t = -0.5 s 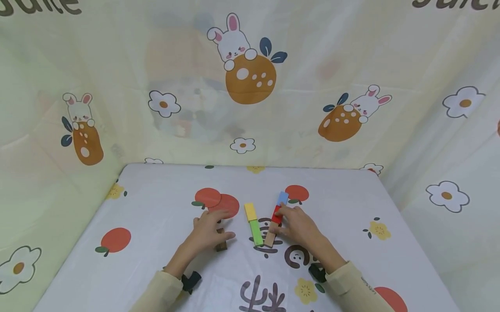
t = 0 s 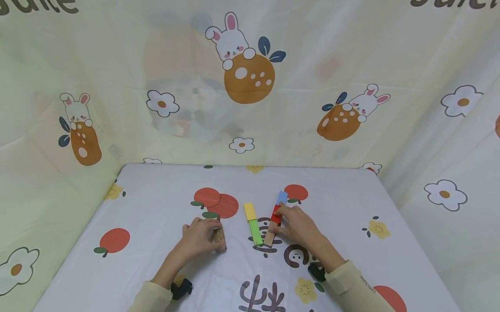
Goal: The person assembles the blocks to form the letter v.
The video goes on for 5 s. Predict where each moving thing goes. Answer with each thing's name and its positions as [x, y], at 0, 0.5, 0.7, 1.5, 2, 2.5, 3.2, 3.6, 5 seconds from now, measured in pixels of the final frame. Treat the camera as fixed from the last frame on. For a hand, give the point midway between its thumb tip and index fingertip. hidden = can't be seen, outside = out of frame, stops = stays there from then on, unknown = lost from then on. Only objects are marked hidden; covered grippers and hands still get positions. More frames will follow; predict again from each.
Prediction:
dark brown wooden block: [220, 238] [220, 239] [220, 239] [218, 233] [218, 223] [222, 211] [228, 204] [233, 201] [243, 195]
left hand: [233, 234] [229, 238] [229, 238] [227, 233] [227, 222] [231, 209] [239, 202] [242, 199] [252, 193]

